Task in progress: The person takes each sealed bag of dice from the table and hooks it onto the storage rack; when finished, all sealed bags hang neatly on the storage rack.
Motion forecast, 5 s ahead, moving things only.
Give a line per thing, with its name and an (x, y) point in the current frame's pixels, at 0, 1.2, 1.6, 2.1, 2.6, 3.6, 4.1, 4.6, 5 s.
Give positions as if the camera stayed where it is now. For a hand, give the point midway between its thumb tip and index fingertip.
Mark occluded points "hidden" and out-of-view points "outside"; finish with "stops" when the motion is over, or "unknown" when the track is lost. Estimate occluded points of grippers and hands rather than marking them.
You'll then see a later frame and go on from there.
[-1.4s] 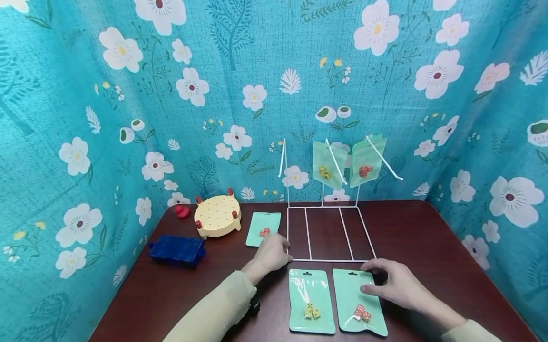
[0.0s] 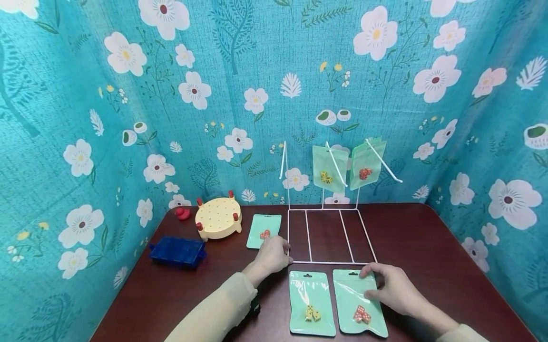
green sealed bag of red dice: (359, 302) (353, 285) (354, 273) (353, 245) (352, 223) (344, 208) (341, 203) (337, 195) (334, 189)
right hand: (368, 289) (369, 271) (373, 262) (375, 232) (375, 206) (366, 189) (361, 183) (357, 177) (353, 171)

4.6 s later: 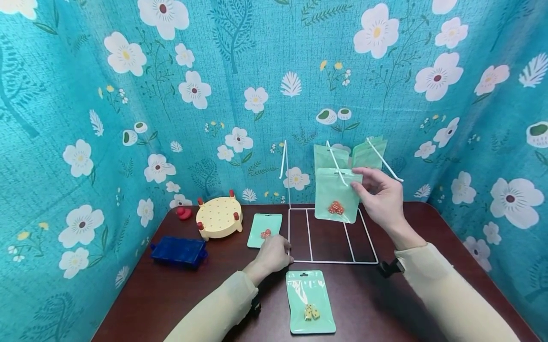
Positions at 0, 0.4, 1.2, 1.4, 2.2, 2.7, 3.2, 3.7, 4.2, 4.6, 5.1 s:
green sealed bag of red dice: (337, 195) (335, 189) (332, 181) (332, 179) (330, 176) stops
left hand: (297, 254) (298, 254) (298, 254) (298, 255) (298, 255) (297, 253) (297, 268) (303, 283) (308, 285) (311, 287) (314, 289)
right hand: (358, 176) (354, 170) (351, 161) (351, 160) (350, 159) (362, 187) (374, 242) (375, 244) stops

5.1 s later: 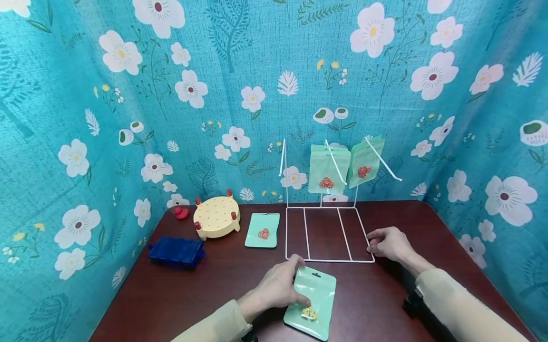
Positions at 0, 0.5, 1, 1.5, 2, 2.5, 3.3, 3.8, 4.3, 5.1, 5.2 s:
green sealed bag of yellow dice: (311, 302) (310, 301) (301, 277) (291, 258) (284, 243) (281, 229) (281, 205) (282, 202) (283, 199) (284, 190) (285, 189)
left hand: (311, 288) (303, 281) (294, 265) (280, 246) (272, 232) (268, 218) (267, 195) (268, 192) (270, 189) (273, 181) (273, 179)

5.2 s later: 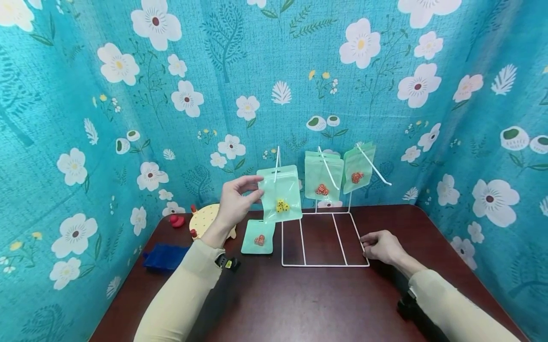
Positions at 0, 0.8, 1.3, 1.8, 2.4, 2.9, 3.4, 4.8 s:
green sealed bag of yellow dice: (280, 194) (281, 177) (280, 170) (278, 164) stops
left hand: (268, 185) (271, 168) (271, 162) (263, 163) (268, 229) (268, 241) (264, 239) (256, 239)

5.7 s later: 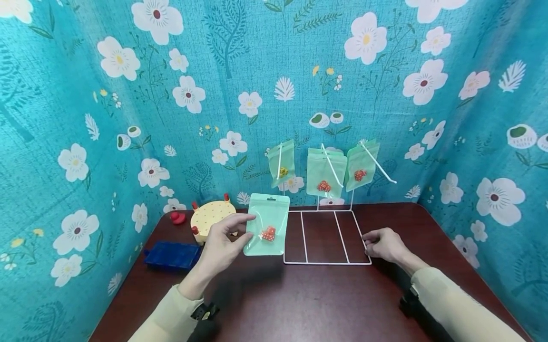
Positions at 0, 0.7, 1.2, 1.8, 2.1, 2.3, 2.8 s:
green sealed bag of red dice: (266, 225) (274, 213) (277, 205) (277, 205) (278, 204) (280, 201) hidden
left hand: (259, 226) (263, 216) (267, 209) (268, 208) (269, 206) (270, 203) unknown

